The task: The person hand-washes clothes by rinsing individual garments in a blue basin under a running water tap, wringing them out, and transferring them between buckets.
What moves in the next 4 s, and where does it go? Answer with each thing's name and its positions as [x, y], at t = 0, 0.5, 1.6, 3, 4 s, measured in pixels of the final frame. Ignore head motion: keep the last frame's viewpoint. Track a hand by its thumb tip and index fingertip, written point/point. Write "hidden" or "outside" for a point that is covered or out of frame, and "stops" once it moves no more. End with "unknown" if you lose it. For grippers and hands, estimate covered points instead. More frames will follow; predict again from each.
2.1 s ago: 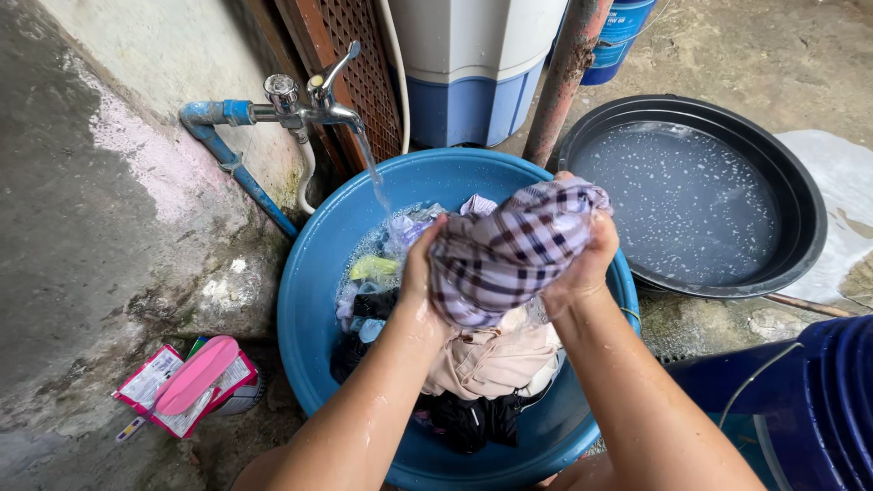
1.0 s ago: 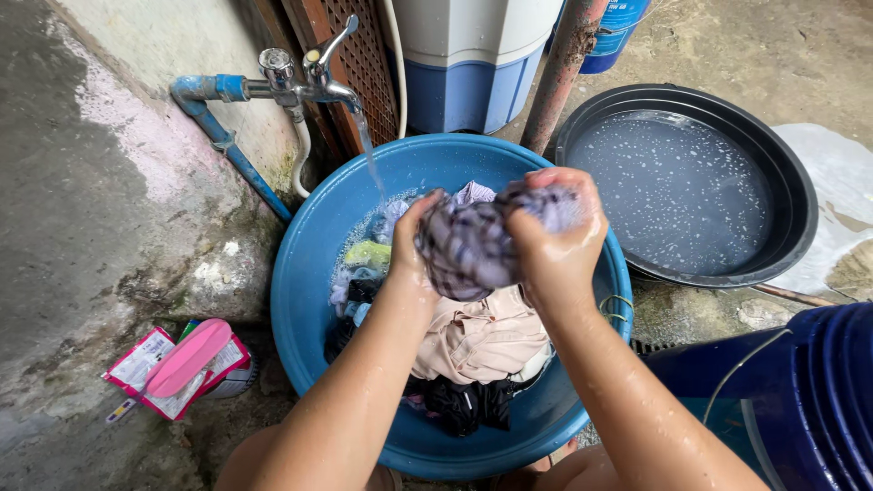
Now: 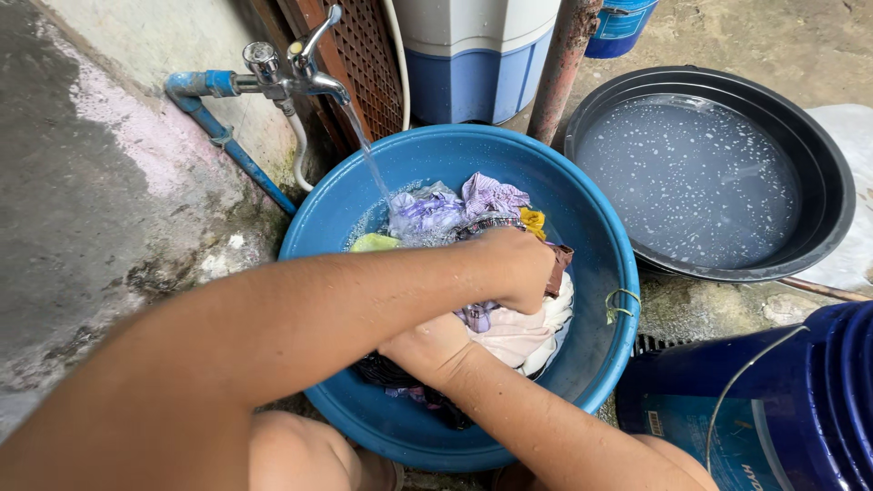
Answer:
purple plaid cloth: [477, 314] [465, 274] outside hidden hidden
pinkish-beige garment: [511, 336] [511, 336] [511, 336] [441, 196] [385, 192]
left hand: [520, 296]/[519, 282] [526, 328]/[525, 307] outside [425, 152]/[435, 133] [423, 250]/[404, 223]
right hand: [381, 328]/[371, 305] [400, 331]/[402, 306] outside [509, 218]/[510, 211] [420, 273]/[427, 229]

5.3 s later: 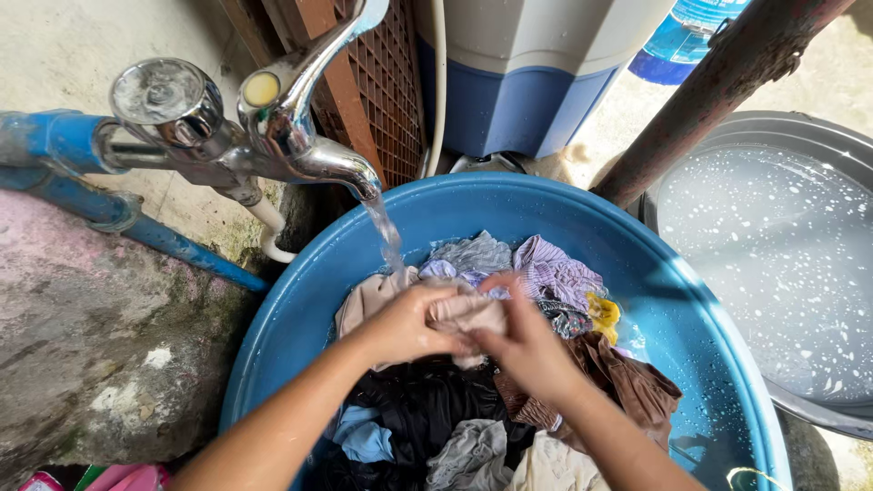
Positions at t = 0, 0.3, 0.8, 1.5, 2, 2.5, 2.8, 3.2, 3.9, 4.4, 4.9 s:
pinkish-beige garment: [443, 314] [405, 314] [416, 321] [421, 308] [399, 330] [505, 175] [373, 347] [370, 288] [430, 322] [426, 327] [485, 336]
left hand: [468, 358]/[466, 308] [405, 323]/[409, 279] [409, 306]/[408, 274] [421, 345]/[417, 336] [417, 372]/[415, 326] [539, 64]/outside [303, 320]/[386, 198] [426, 273]/[427, 170] [426, 349]/[431, 318] [418, 337]/[423, 321] [491, 366]/[488, 311]
right hand: [476, 339]/[471, 305] [463, 374]/[454, 349] [433, 294]/[428, 219] [472, 359]/[470, 360] [454, 366]/[442, 333] [395, 375]/[395, 348] [438, 322]/[436, 301] [440, 266]/[439, 211] [438, 379]/[448, 313] [442, 363]/[449, 328] [437, 403]/[466, 329]

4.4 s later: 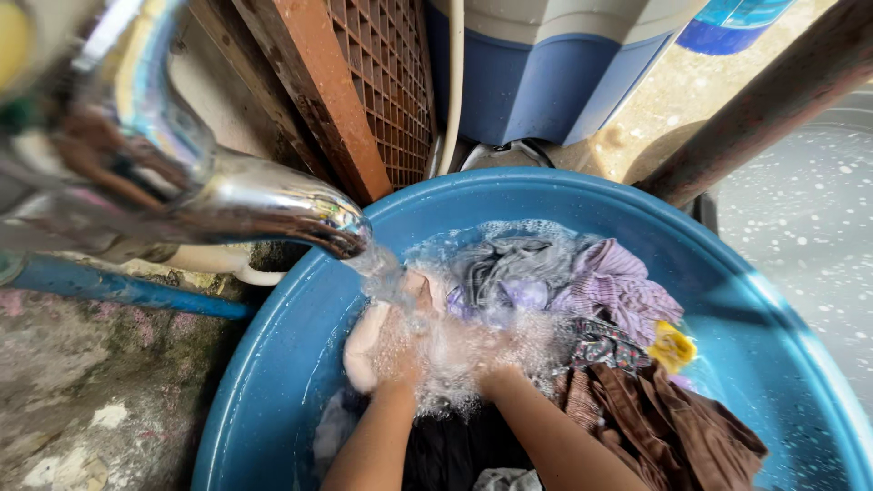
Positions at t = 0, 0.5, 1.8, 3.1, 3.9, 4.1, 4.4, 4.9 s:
pinkish-beige garment: [430, 341] [496, 372] hidden outside outside hidden hidden outside
left hand: [423, 346]/[427, 328] [512, 430]/[506, 348] unknown
right hand: [449, 376]/[457, 334] [443, 456]/[477, 357] outside unknown

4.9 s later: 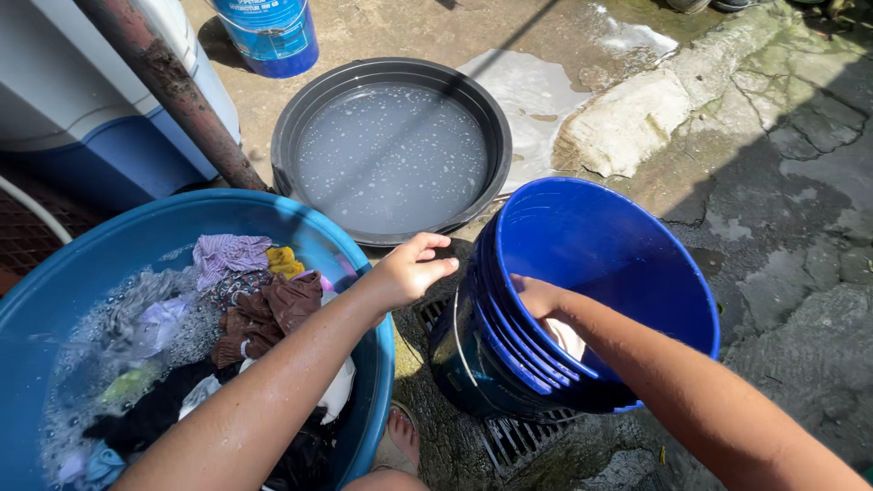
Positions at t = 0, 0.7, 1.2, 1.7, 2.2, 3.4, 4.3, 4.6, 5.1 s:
cream-white garment: [336, 389] [315, 363] [60, 302] outside outside [176, 363] [190, 357] [67, 332] [184, 369]
left hand: [450, 266]/[443, 246] [270, 361]/[269, 349] outside outside outside [175, 393]/[171, 369] [157, 407]/[155, 375] [65, 383]/[22, 338] [190, 378]/[189, 353]
right hand: [495, 304]/[500, 285] [351, 295]/[355, 221] [262, 395]/[247, 331] outside [96, 285]/[73, 247] [231, 379]/[221, 349] [255, 345]/[227, 327] [151, 316]/[118, 276] [206, 394]/[172, 345]

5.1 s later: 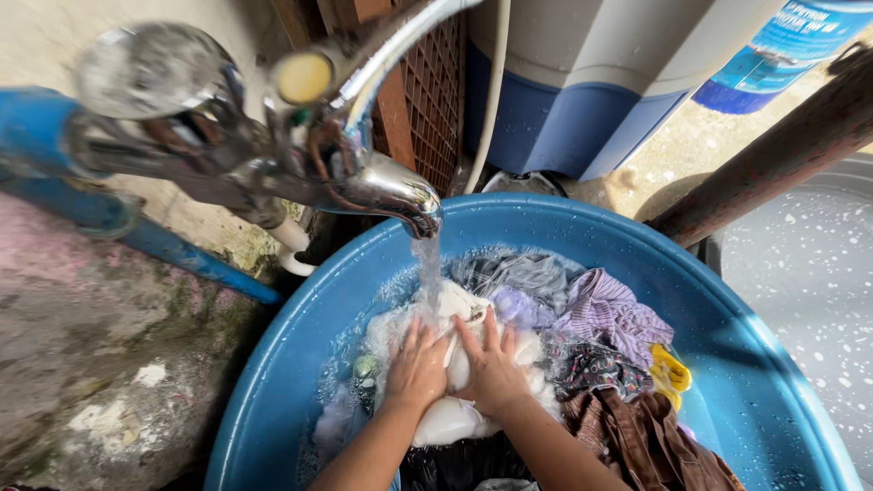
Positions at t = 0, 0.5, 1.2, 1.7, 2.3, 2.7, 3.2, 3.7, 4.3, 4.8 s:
cream-white garment: [453, 361] [447, 365] [585, 331] [608, 232] [499, 385] [448, 359] [429, 344] [534, 347] [547, 453] outside
left hand: [438, 359]/[450, 328] [437, 350]/[430, 336] [697, 356]/[645, 331] unknown
right hand: [454, 407]/[454, 319] [467, 384]/[467, 348] [468, 428]/[486, 349] [463, 428]/[469, 377] [515, 301]/[528, 145] [466, 410]/[486, 304] [446, 408]/[463, 373] [435, 388]/[514, 333] [585, 458]/[565, 372] outside

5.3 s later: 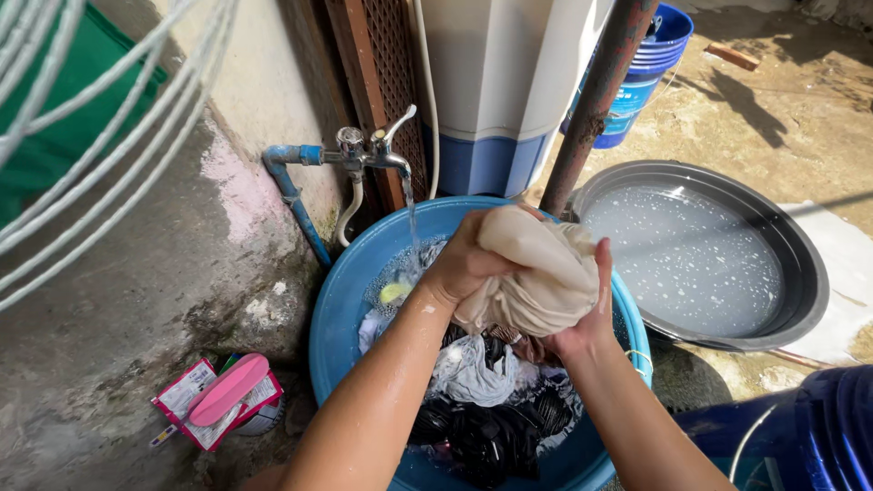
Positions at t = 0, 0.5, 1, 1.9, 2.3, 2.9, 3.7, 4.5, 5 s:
cream-white garment: [532, 273] [530, 277] [553, 287] [572, 313] [498, 307] [481, 348] [544, 294] [844, 459] hidden
left hand: [526, 270]/[540, 229] [466, 237]/[488, 242] [476, 255]/[516, 261] [581, 326]/[587, 300] [448, 264]/[466, 271] [509, 349]/[507, 350] [527, 244]/[522, 245] outside [544, 394]/[554, 364]
right hand: [609, 246]/[530, 236] [594, 257]/[556, 230] [637, 264]/[589, 233] [595, 248]/[536, 255] [532, 281]/[544, 262] [443, 411]/[429, 396] [571, 299]/[580, 237] [847, 447]/[825, 440] [688, 325]/[690, 295]

